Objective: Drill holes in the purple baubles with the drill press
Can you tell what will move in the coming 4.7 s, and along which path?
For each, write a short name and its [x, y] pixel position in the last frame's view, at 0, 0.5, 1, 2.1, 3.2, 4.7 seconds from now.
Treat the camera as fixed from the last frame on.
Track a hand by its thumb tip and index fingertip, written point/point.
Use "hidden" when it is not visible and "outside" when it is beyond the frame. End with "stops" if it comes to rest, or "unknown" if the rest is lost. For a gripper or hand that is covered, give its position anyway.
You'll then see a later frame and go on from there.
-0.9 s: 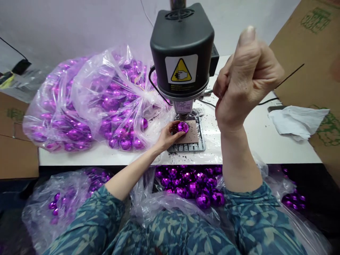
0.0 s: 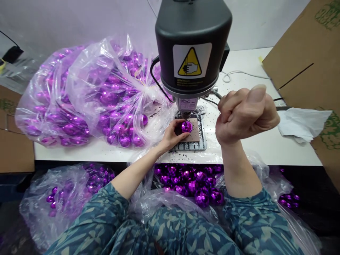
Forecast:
purple faceted bauble: [186, 127] [186, 127] [185, 140] hidden hidden hidden
purple faceted bauble: [143, 120] [143, 120] [143, 120] hidden [181, 124] [186, 128]
left hand: [190, 133]/[184, 121] [190, 133]/[184, 121] [191, 146]/[184, 135] [146, 121]/[149, 121] [182, 127]/[177, 118] [190, 134]/[184, 122]
right hand: [256, 87]/[237, 120] [235, 116]/[231, 129] unknown

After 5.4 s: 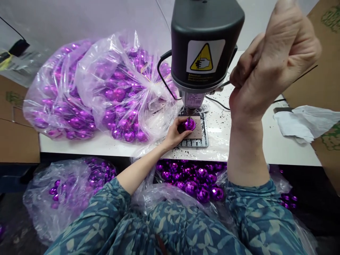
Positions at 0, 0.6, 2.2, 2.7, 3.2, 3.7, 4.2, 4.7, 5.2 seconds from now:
purple faceted bauble: [190, 125] [190, 125] [177, 126] [166, 138] [165, 164] hidden hidden hidden hidden
purple faceted bauble: hidden hidden hidden hidden hidden hidden [161, 95] [165, 105] [171, 120]
drill press feed lever: [226, 84] [223, 94] [228, 78] [227, 78] [228, 77] [229, 75] [229, 74] [231, 74] [229, 76]
left hand: [193, 131]/[187, 120] [193, 131]/[188, 120] [182, 132]/[172, 121] [156, 133]/[166, 128] [160, 158]/[169, 162] [168, 181]/[173, 175] [162, 101]/[167, 98] unknown
right hand: [300, 6]/[252, 60] [253, 98]/[233, 119] outside/[262, 36] outside/[269, 34] unknown

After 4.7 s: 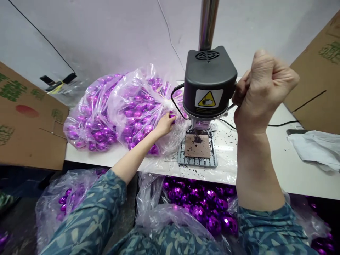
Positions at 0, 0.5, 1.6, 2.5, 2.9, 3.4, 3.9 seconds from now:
purple faceted bauble: [175, 124] [180, 138] [197, 143] stops
drill press feed lever: [231, 107] [230, 107] [230, 108] [223, 119] [224, 120] [226, 122] [225, 119]
right hand: [258, 36]/[247, 88] [259, 41]/[250, 86] [260, 47]/[255, 83] [269, 91]/[247, 130] [255, 119]/[247, 140] [245, 136]/[250, 145] [263, 92]/[242, 126]

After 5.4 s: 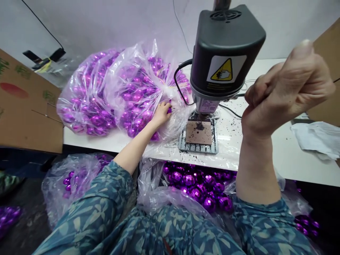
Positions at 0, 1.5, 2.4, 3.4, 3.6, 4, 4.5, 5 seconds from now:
purple faceted bauble: [168, 108] [202, 130] [201, 129] hidden hidden hidden hidden hidden
drill press feed lever: [241, 95] [244, 98] [239, 102] [238, 95] [238, 94] [241, 89] [244, 89] [243, 91]
left hand: [170, 113]/[171, 108] [203, 135]/[199, 123] [203, 136]/[198, 124] [209, 200]/[217, 184] [214, 214]/[226, 202] [163, 120]/[168, 119] [167, 108]/[171, 108] [169, 128]/[175, 121]
right hand: [309, 45]/[260, 94] [330, 49]/[271, 97] [276, 104]/[252, 126] unknown

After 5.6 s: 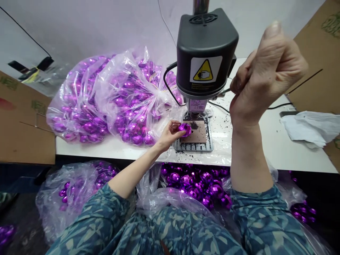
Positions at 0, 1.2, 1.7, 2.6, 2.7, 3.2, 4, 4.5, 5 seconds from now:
purple faceted bauble: [185, 130] [192, 126] [194, 129] [194, 129] [194, 129] [191, 130] hidden hidden hidden
drill press feed lever: [226, 91] [229, 93] [228, 93] [224, 100] [224, 102] [226, 96] [226, 97] [223, 93] [225, 93]
left hand: [185, 130]/[180, 124] [193, 130]/[188, 122] [196, 136]/[192, 123] [196, 136]/[192, 123] [196, 136]/[192, 123] [194, 137]/[188, 127] [199, 168]/[205, 173] [159, 115]/[162, 114] [177, 125]/[177, 113]
right hand: [277, 22]/[249, 76] [279, 37]/[247, 78] [312, 47]/[250, 81] [243, 112]/[239, 127] [240, 115]/[239, 128] [272, 52]/[247, 96] [268, 46]/[248, 91] [273, 47]/[243, 95] [272, 52]/[242, 96]

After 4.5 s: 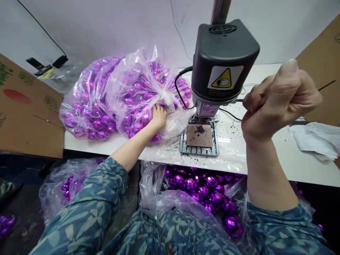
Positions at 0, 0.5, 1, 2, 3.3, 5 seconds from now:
purple faceted bauble: hidden [182, 125] [190, 128] [199, 133] [200, 133] hidden
left hand: [165, 117]/[169, 116] [185, 128]/[185, 116] [190, 125]/[190, 121] [200, 138]/[197, 127] [201, 137]/[198, 127] unknown
right hand: [298, 62]/[258, 104] [296, 66]/[257, 105] [304, 67]/[261, 106] [297, 73]/[262, 106] [283, 78]/[254, 111] [297, 60]/[260, 104]

